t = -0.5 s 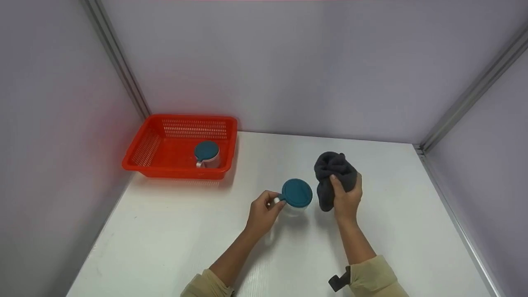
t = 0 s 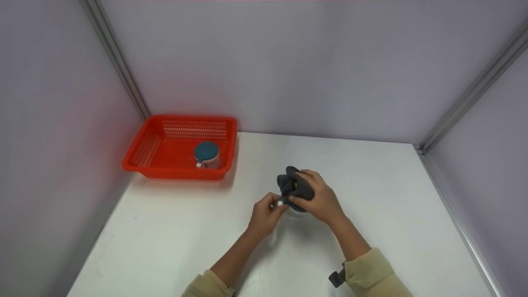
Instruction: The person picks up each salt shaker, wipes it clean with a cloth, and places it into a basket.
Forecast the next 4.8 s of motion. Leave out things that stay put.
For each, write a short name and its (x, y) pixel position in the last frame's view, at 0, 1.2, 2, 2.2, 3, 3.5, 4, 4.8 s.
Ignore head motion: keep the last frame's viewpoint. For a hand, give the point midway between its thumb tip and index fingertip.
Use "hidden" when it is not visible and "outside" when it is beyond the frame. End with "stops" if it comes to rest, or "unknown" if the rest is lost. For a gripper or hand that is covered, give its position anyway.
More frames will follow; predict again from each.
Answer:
white salt shaker with teal lid: (293, 206) (307, 211) (293, 189) (292, 189) (301, 200) (302, 194) (297, 188) (288, 180)
dark gray cloth: (297, 186) (305, 188) (316, 184) (315, 184) (316, 186) (320, 189) (317, 192) (303, 200)
left hand: (284, 204) (289, 206) (281, 194) (280, 193) (285, 201) (289, 199) (284, 197) (280, 192)
right hand: (291, 185) (306, 181) (318, 182) (316, 183) (317, 181) (320, 185) (312, 187) (302, 197)

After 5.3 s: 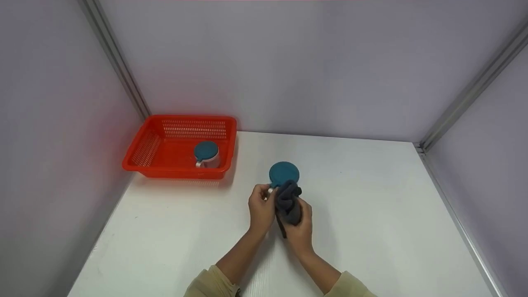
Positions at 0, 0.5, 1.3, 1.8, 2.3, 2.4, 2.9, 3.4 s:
white salt shaker with teal lid: (284, 174) (281, 175) (294, 192) (292, 199) (290, 200) (288, 198) (270, 177) hidden
dark gray cloth: (288, 203) (294, 203) (315, 193) (311, 195) (310, 195) (308, 197) (296, 192) hidden
left hand: (274, 188) (271, 188) (280, 197) (275, 199) (273, 198) (271, 195) (255, 182) unknown
right hand: (287, 205) (293, 201) (311, 185) (306, 182) (303, 182) (303, 182) (294, 187) unknown

